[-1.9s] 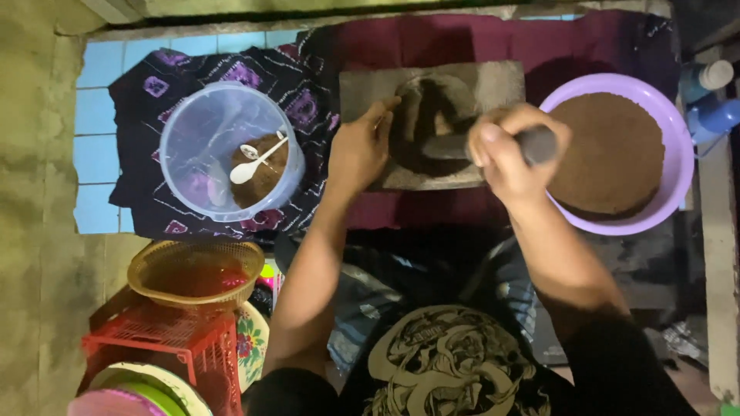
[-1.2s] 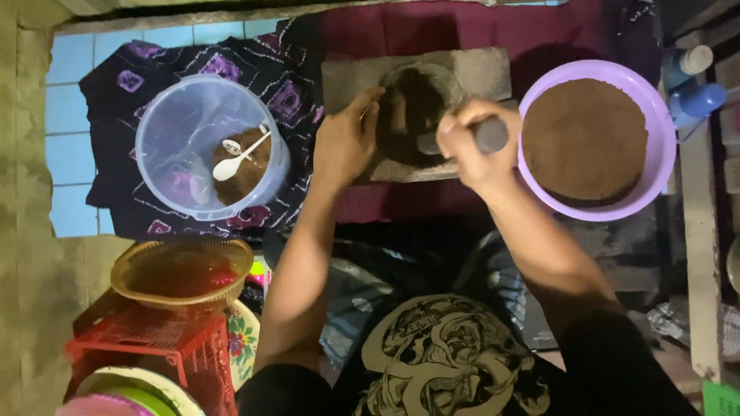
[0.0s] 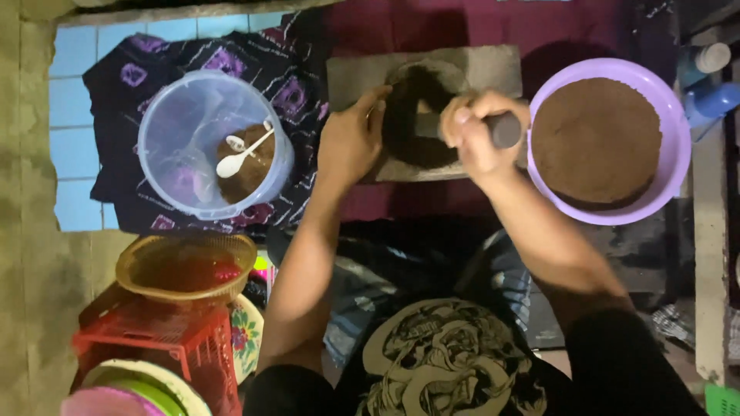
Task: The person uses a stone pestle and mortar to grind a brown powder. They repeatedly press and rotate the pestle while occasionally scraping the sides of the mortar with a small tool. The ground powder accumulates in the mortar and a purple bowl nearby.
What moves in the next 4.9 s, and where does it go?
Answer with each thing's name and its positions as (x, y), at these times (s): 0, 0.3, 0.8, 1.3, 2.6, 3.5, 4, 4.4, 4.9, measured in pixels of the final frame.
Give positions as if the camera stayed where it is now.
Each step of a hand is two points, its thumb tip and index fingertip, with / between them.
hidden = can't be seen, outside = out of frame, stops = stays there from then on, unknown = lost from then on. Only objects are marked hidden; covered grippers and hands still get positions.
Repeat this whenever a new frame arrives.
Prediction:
dark stone pestle: (465, 128) (482, 124) (486, 130) (499, 148) (502, 150) (502, 147) (527, 82) (500, 96) (500, 84)
left hand: (379, 108)/(390, 94) (380, 106)/(392, 92) (380, 106)/(392, 93) (405, 101)/(406, 94) (412, 85)/(424, 88) (416, 97)/(422, 90) (405, 125)/(399, 136) (381, 108)/(384, 115) (407, 118)/(405, 126)
right hand: (455, 110)/(470, 133) (490, 115)/(504, 138) (477, 107)/(493, 127) (499, 130)/(509, 158) (498, 133)/(512, 158) (500, 129)/(516, 155) (535, 39)/(551, 52) (503, 49)/(520, 71) (503, 27)/(524, 53)

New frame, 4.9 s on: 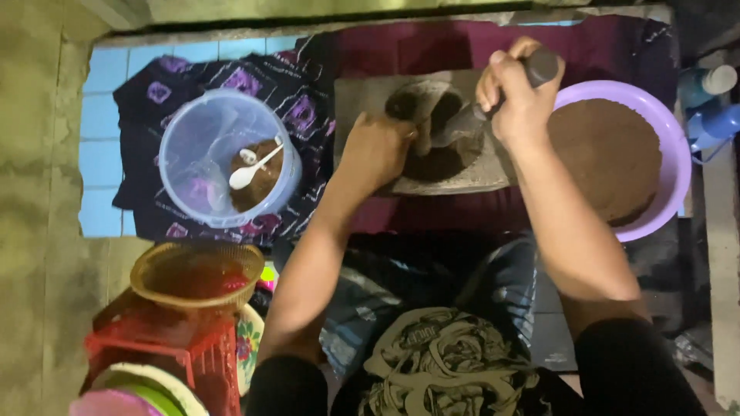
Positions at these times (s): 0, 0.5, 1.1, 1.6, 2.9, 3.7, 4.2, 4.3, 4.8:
dark stone pestle: (491, 105) (487, 107) (491, 104) (494, 104) (494, 100) (494, 99) (490, 99) (502, 90) (489, 123)
small metal scraping tool: hidden hidden hidden (413, 122) (403, 79) (421, 132) hidden hidden hidden
left hand: (407, 136)/(405, 143) (400, 148)/(408, 146) (399, 122)/(393, 131) (428, 135)/(413, 159) (414, 95)/(400, 113) (416, 138)/(422, 140) (391, 134)/(398, 134) (394, 124)/(393, 128) (395, 123)/(396, 124)
right hand: (494, 54)/(513, 77) (479, 66)/(497, 95) (479, 67)/(499, 95) (482, 63)/(498, 94) (480, 62)/(497, 89) (480, 63)/(499, 92) (474, 61)/(496, 88) (483, 50)/(503, 85) (493, 88)/(506, 108)

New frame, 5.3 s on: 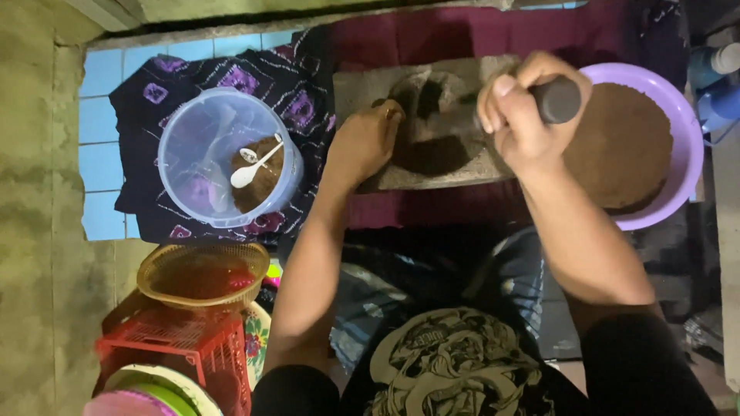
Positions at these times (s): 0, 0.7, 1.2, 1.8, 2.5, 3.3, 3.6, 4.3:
dark stone pestle: (499, 114) (470, 133) (457, 137) (471, 154) (474, 133) (488, 134) (477, 126) (485, 114)
left hand: (396, 116)/(397, 118) (397, 117)/(395, 116) (392, 108)/(406, 100) (390, 110)/(399, 106) (394, 109)/(395, 112) (392, 112)/(399, 109) (390, 109)/(399, 102) (387, 110)/(397, 100)
right hand: (498, 77)/(518, 107) (455, 110)/(473, 141) (441, 114)/(460, 141) (448, 136)/(465, 171) (460, 108)/(477, 140) (490, 104)/(506, 120) (469, 97)/(492, 125) (485, 76)/(505, 90)

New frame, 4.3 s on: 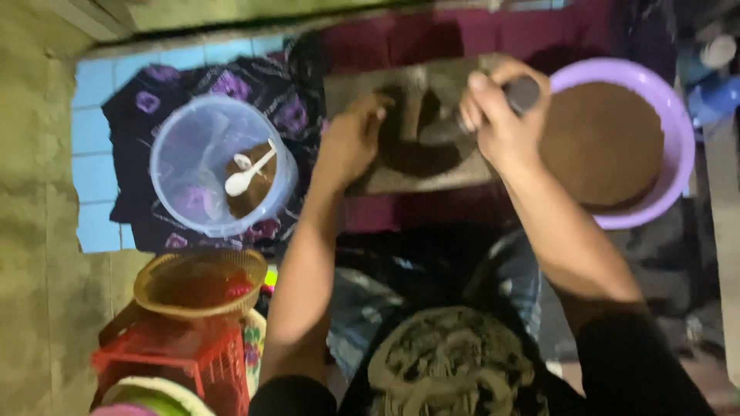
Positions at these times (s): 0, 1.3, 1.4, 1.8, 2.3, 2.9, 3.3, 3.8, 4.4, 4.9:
dark stone pestle: (476, 116) (487, 136) (469, 138) (471, 124) (485, 123) (486, 133) (485, 131) (484, 133) (486, 129) (464, 137)
left hand: (379, 114)/(389, 104) (383, 110)/(389, 111) (380, 109)/(392, 106) (385, 111)/(394, 108) (384, 116)/(393, 110) (399, 118)/(413, 104) (385, 131)/(388, 129) (415, 110)/(422, 109) (378, 117)/(383, 118) (380, 117)/(380, 122)
right hand: (475, 78)/(495, 91) (499, 112)/(519, 143) (465, 117)/(477, 136) (466, 100)/(481, 110) (482, 91)/(495, 121) (483, 103)/(493, 130) (479, 99)/(492, 129) (473, 100)/(488, 132) (481, 91)/(502, 123) (458, 107)/(480, 140)

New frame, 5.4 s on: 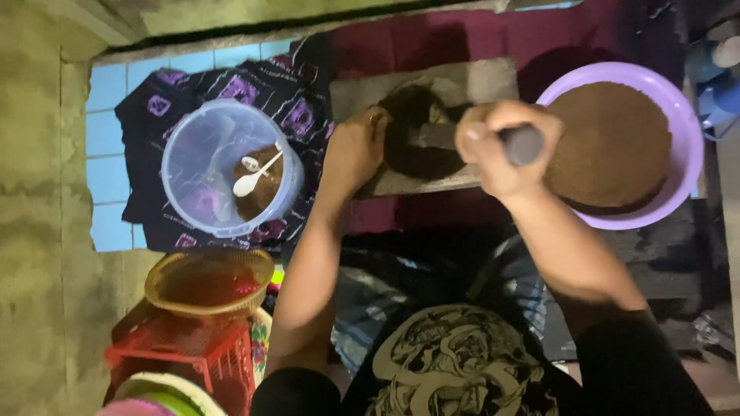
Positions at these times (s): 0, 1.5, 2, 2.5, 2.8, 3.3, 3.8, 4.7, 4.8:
dark stone pestle: (476, 140) (471, 128) (475, 125) (480, 134) (486, 130) (489, 133) (483, 143) (499, 124) (476, 122)
left hand: (383, 118)/(385, 121) (385, 119)/(386, 120) (385, 122)/(388, 122) (401, 122)/(410, 115) (397, 125)/(399, 123) (386, 118)/(381, 126) (388, 119)/(386, 123) stops
right hand: (460, 119)/(484, 155) (461, 100)/(477, 130) (466, 95)/(479, 124) (467, 107)/(480, 139) (472, 107)/(485, 139) (484, 101)/(491, 132) (472, 112)/(488, 135) (502, 90)/(516, 121) (471, 90)/(482, 105)

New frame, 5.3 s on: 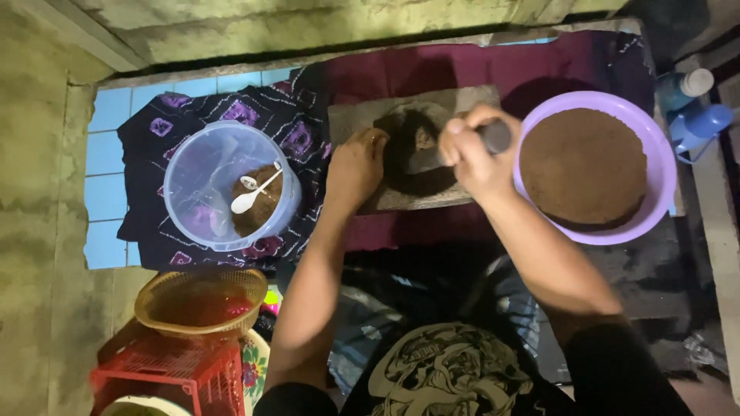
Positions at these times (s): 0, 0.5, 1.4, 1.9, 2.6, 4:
dark stone pestle: (460, 148) (477, 155) (479, 159) (496, 147) (484, 137) (485, 136)
left hand: (383, 139)/(386, 140) (385, 140)/(392, 136) (395, 140)/(403, 136) (394, 144)/(395, 146) (403, 134)/(414, 124) (408, 134)/(407, 128)
right hand: (451, 124)/(463, 140) (483, 129)/(495, 157) (473, 138)/(487, 165) (502, 117)/(511, 144) (477, 95)/(486, 125) (480, 96)/(499, 124)

